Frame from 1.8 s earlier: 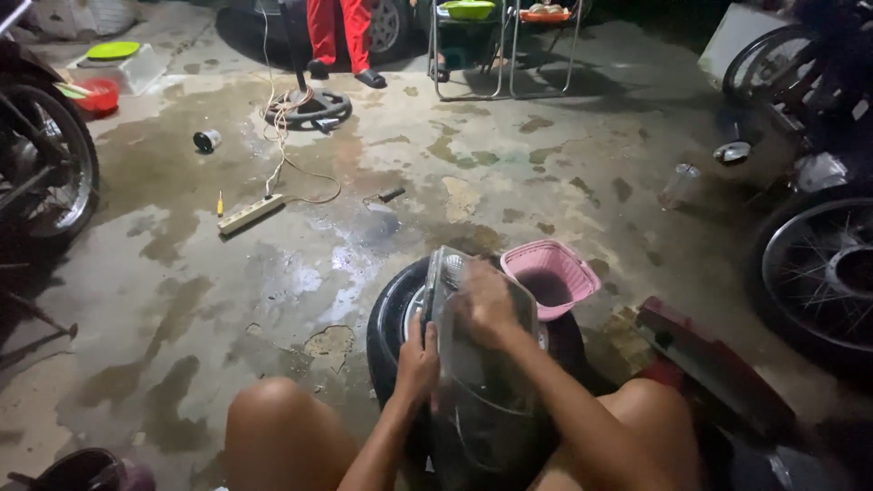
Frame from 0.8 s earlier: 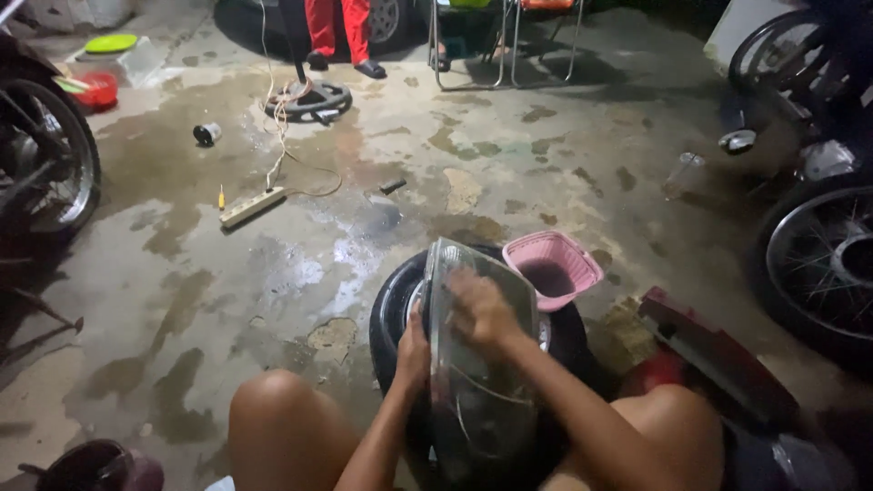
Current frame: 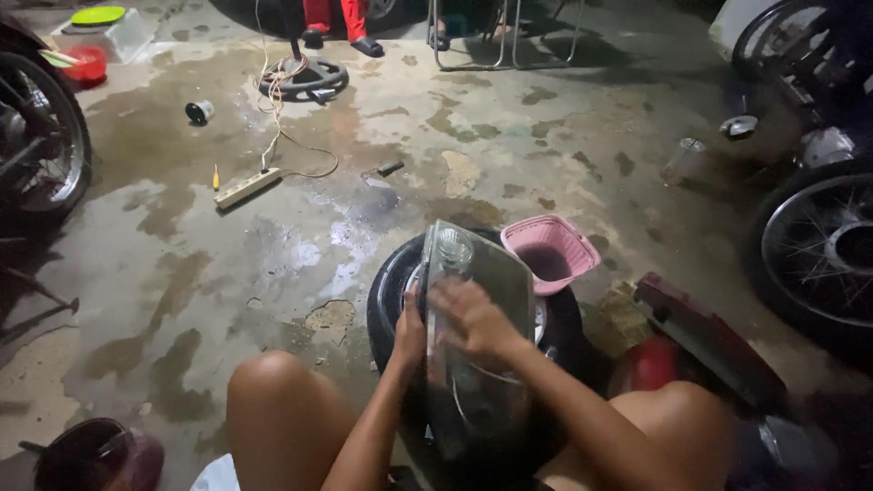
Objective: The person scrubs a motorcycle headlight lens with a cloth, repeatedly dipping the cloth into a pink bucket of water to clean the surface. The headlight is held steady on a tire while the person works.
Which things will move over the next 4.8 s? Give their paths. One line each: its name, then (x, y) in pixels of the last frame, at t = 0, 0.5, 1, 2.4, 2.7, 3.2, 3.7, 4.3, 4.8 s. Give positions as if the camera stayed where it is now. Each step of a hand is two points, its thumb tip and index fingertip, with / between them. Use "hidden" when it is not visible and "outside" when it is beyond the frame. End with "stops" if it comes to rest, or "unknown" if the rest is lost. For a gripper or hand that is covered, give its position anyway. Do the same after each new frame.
clear headlight lens: (479, 334) (480, 333) (481, 337) (478, 324) (480, 326) (475, 323) stops
reddish-brown scrubbing pad: (447, 303) hidden hidden (449, 335) (449, 337) (448, 340) (446, 343) (427, 372) (451, 343)
left hand: (408, 284)/(424, 276) (412, 280)/(424, 274) (413, 283)/(425, 277) (394, 282)/(424, 271) (389, 287)/(427, 276) (392, 282)/(419, 276) (416, 276)/(413, 278) (421, 283)/(414, 285) (420, 285)/(418, 288)
right hand: (433, 343)/(427, 292) (477, 300)/(490, 267) (454, 328)/(476, 293) (419, 380)/(436, 320) (488, 306)/(507, 275) (463, 339)/(481, 299) (419, 389)/(430, 331) (431, 426)/(424, 387) (427, 380)/(432, 332)

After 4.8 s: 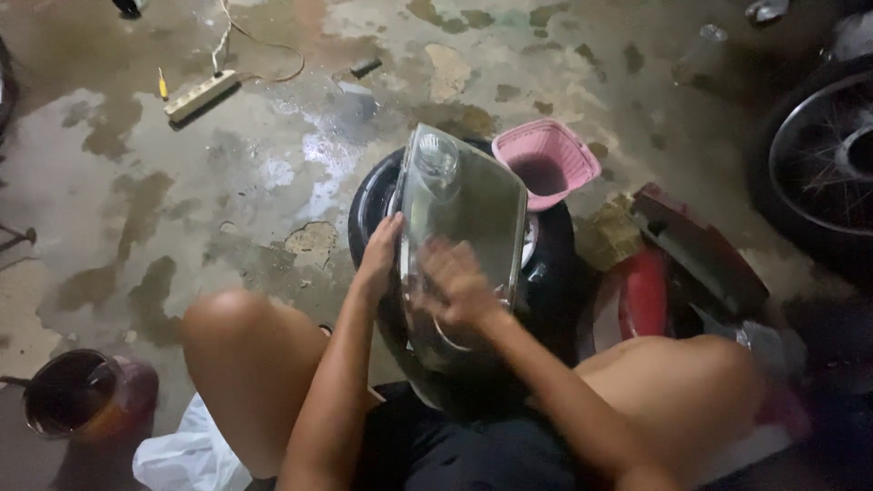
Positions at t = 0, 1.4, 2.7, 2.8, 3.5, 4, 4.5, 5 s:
left hand: (404, 206)/(403, 209) (396, 210)/(389, 212) (417, 217)/(390, 212) (421, 214)/(389, 211) (424, 218)/(391, 209) (435, 223)/(400, 218) stops
right hand: (414, 304)/(418, 256) (469, 240)/(492, 206) (435, 275)/(450, 226) (486, 227)/(510, 201) (405, 301)/(426, 235) (441, 266)/(455, 217) (488, 218)/(503, 189) (494, 219)/(512, 192)

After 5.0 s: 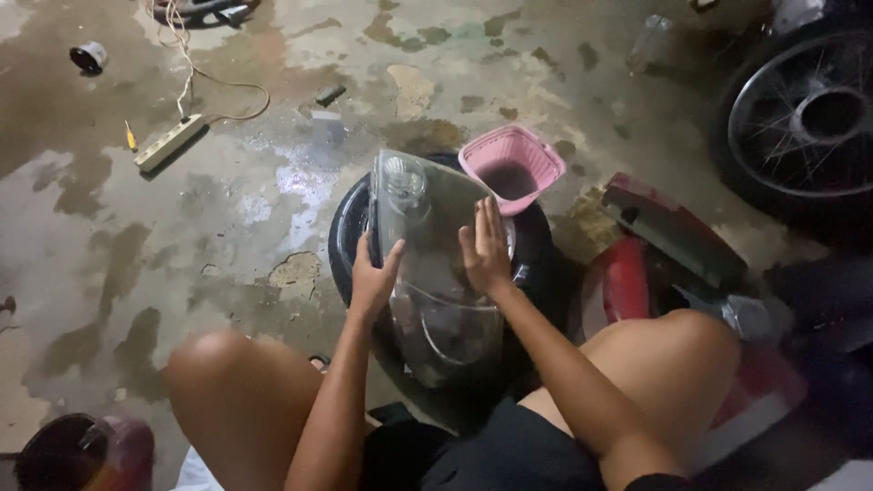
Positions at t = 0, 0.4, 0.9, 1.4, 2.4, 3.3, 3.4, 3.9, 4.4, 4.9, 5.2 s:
left hand: (401, 238)/(370, 227) (401, 234)/(370, 226) (374, 231)/(365, 229) (377, 228)/(372, 226) (369, 239)/(384, 225) (364, 231)/(391, 234) (368, 230)/(392, 230) (376, 235)/(382, 226) (382, 240)/(379, 234) stops
right hand: (463, 229)/(479, 201) (447, 240)/(473, 202) (440, 245)/(470, 201) (446, 240)/(472, 201) (461, 235)/(477, 212) (429, 265)/(440, 223) (436, 261)/(458, 222) (417, 284)/(436, 237) (435, 268)/(456, 228) (433, 264)/(447, 228) (411, 334)/(406, 323)

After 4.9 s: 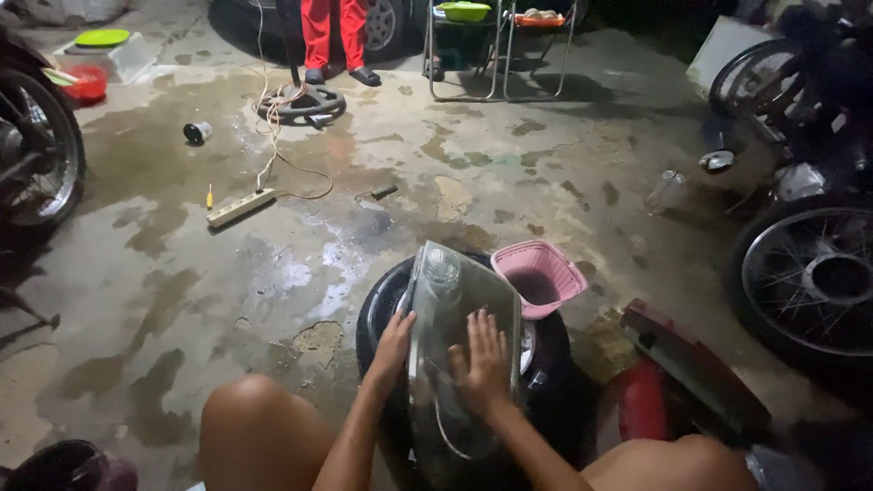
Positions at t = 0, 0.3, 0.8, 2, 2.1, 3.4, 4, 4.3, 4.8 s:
reddish-brown scrubbing pad: hidden (425, 382) (427, 385) (437, 362) (439, 359) hidden hidden (433, 342) (435, 351)
left hand: (410, 316)/(406, 310) (410, 318)/(403, 311) (410, 317)/(406, 312) (398, 311)/(409, 325) (401, 311)/(410, 328) (384, 309)/(420, 306) (396, 312)/(421, 308) (392, 308)/(412, 306) (393, 312)/(414, 311)
right hand: (455, 347)/(472, 314) (426, 415)/(422, 403) (427, 419)/(423, 408) (446, 352)/(462, 312) (416, 389)/(427, 338) (474, 322)/(469, 292) (497, 310)/(503, 287) (412, 391)/(411, 335) (408, 396)/(413, 337)

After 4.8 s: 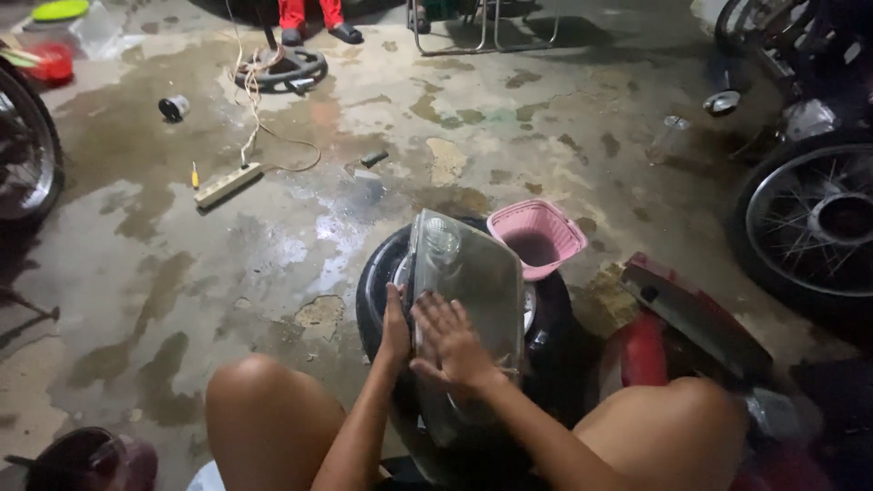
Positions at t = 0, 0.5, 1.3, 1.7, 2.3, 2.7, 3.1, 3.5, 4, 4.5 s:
right hand: (407, 364)/(409, 307) (414, 354)/(425, 311) (483, 282)/(499, 253) (424, 347)/(425, 300) (448, 306)/(455, 269) (411, 366)/(407, 315) (406, 383)/(408, 318) (470, 292)/(484, 267) (505, 270)/(520, 260) (472, 298)/(476, 268)

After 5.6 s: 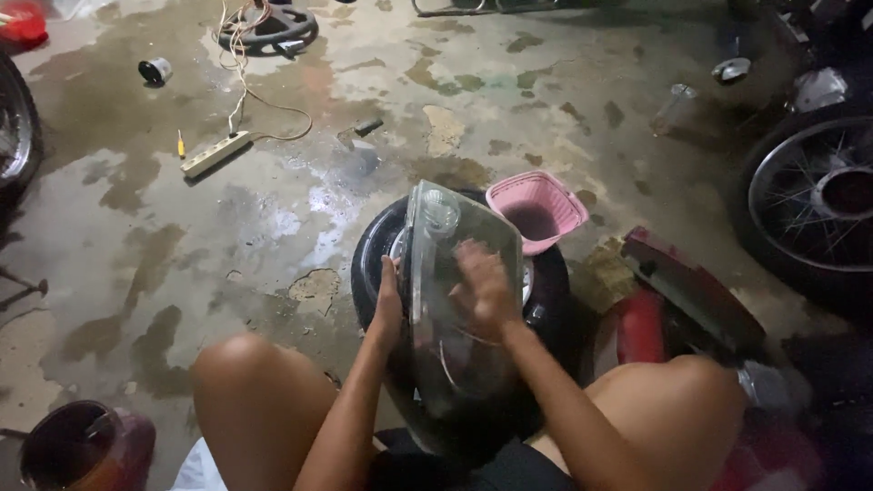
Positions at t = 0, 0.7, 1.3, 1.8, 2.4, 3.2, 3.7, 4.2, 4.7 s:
clear headlight lens: (464, 296) (466, 303) (472, 304) (469, 302) (475, 287) (495, 249) (478, 244) (468, 248) (455, 253)
reddish-brown scrubbing pad: hidden hidden (544, 255) (544, 251) (575, 203) (546, 219) (521, 214) (514, 214) (509, 192)
left hand: (386, 248)/(415, 246) (389, 258)/(415, 255) (390, 258)/(416, 257) (390, 261)/(414, 260) (442, 266)/(412, 255) (468, 261)/(434, 240) (453, 261)/(419, 239) (442, 261)/(409, 242) (430, 262)/(396, 238)
right hand: (449, 286)/(454, 249) (466, 270)/(491, 246) (544, 252)/(555, 237) (550, 245)/(554, 231) (574, 195)/(586, 190) (546, 224)/(547, 211) (521, 225)/(525, 206) (523, 210)/(517, 206) (507, 182)/(510, 177)

